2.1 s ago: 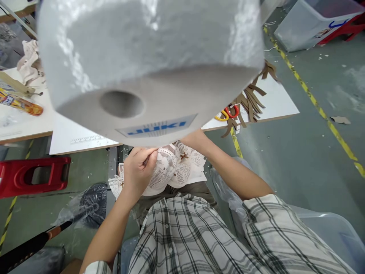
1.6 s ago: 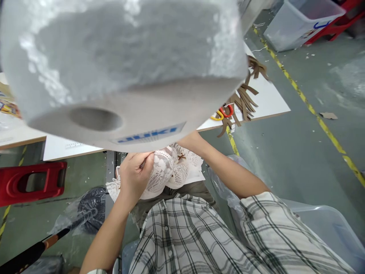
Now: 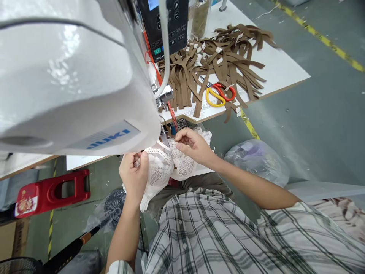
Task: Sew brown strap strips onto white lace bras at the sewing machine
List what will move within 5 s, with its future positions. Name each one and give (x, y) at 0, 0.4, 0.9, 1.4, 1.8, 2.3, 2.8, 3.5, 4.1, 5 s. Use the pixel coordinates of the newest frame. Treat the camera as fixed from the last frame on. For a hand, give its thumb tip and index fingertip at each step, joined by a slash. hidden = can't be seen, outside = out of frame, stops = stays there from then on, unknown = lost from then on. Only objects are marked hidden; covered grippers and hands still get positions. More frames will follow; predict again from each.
white lace bra: (160, 165) (159, 166) (162, 179) (151, 184) (173, 216) (179, 193) (193, 197) (178, 199) (174, 201) (179, 191)
brown strap strip: hidden hidden (175, 161) (177, 196) (173, 168) hidden hidden hidden hidden hidden
brown strap strip: hidden hidden hidden hidden hidden hidden hidden (183, 149) (177, 161) (174, 170)
left hand: (143, 154)/(142, 148) (146, 155)/(146, 154) (155, 175)/(152, 183) (147, 178)/(148, 186) (147, 209)/(159, 214) (153, 176)/(149, 166) (187, 176)/(185, 181) (168, 183)/(170, 181) (175, 184)/(168, 196) (174, 182)/(173, 186)
right hand: (175, 145)/(177, 141) (173, 151)/(173, 148) (175, 181)/(175, 179) (170, 207)/(158, 211) (184, 178)/(183, 170) (185, 191)/(183, 193) (187, 86)/(194, 80) (179, 144)/(175, 145) (173, 160)/(175, 158) (168, 177)/(166, 178)

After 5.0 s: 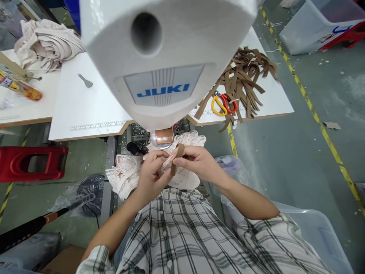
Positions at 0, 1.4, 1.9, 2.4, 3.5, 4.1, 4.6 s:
white lace bra: (178, 175) (168, 161) (169, 160) (171, 159) (178, 157) (176, 156) (174, 155)
left hand: (174, 167)/(171, 172) (162, 139)/(167, 136) (163, 138)/(167, 137) (164, 137)/(168, 137) (163, 139)/(166, 135) (156, 140)/(159, 137) (153, 139)/(156, 137)

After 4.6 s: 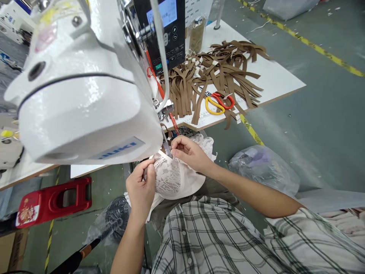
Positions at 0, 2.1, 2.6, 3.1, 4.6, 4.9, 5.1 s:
white lace bra: (175, 177) (174, 169) (177, 168) (178, 169) (177, 172) (199, 178) (220, 167)
left hand: (150, 166)/(154, 161) (172, 169)/(167, 154) (173, 168)/(167, 153) (170, 168)/(163, 154) (151, 164)/(155, 165) (173, 171)/(172, 163) (196, 185)/(190, 169)

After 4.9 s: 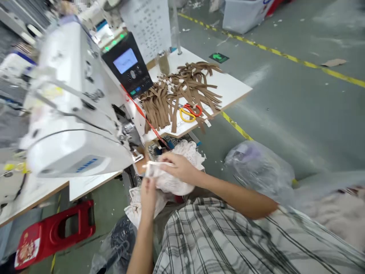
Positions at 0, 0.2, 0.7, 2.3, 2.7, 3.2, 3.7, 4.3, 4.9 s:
white lace bra: (170, 179) (192, 168) (173, 171) stops
thread snips on a red cord: hidden hidden hidden hidden hidden (199, 137) (187, 149) (154, 183) (164, 175)
left hand: (154, 178)/(155, 171) (179, 187)/(173, 174) (157, 202)/(158, 195) (192, 223)/(187, 197) (146, 175)/(150, 172) (136, 182)/(139, 177) (141, 176)/(141, 175) (144, 180)/(145, 179) (131, 164)/(131, 173)
right hand: (161, 165)/(162, 164) (193, 152)/(194, 150) (49, 118)/(35, 114) (123, 165)/(131, 169) (162, 158)/(167, 158) (194, 125)/(190, 126) unknown

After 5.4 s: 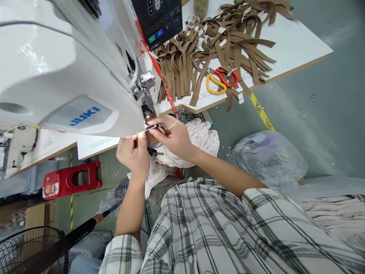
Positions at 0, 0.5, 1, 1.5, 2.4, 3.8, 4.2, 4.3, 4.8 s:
white lace bra: (200, 143) (200, 143) (200, 143) (200, 143) (200, 143) (200, 143) (200, 143) (200, 143) (187, 174)
thread snips on a red cord: (160, 128) (162, 135) (197, 140) (173, 148) hidden hidden hidden hidden hidden
left hand: (142, 131)/(142, 138) (146, 139)/(143, 133) (153, 138)/(154, 139) (159, 141)/(160, 145) (147, 131)/(150, 140) (152, 153)/(153, 145) (182, 166)/(186, 169) (188, 167)/(192, 169) (192, 160)/(195, 156)
right hand: (151, 131)/(149, 126) (155, 135)/(157, 138) (192, 126)/(190, 136) (172, 134)/(169, 147) (198, 132)/(198, 124) (162, 119)/(162, 123) (207, 124)/(210, 129) (206, 125)/(210, 132) (200, 151)/(202, 151)

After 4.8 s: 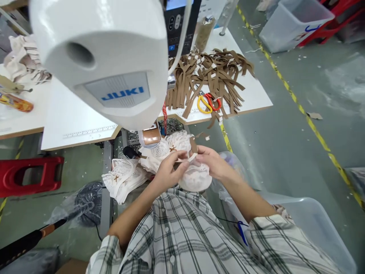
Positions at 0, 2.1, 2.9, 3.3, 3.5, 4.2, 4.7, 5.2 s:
white lace bra: (193, 172) (160, 143) (158, 146) (159, 145) (159, 146) (178, 156) (183, 171) (175, 177)
brown strap strip: (193, 145) hidden hidden hidden hidden (164, 130) (167, 149) (163, 150)
left hand: (185, 163)/(187, 161) (159, 150)/(157, 135) (141, 140)/(144, 138) (140, 142)/(144, 145) (138, 142)/(142, 145) (156, 156)/(160, 157) (168, 154)/(166, 164) (157, 151)/(161, 167)

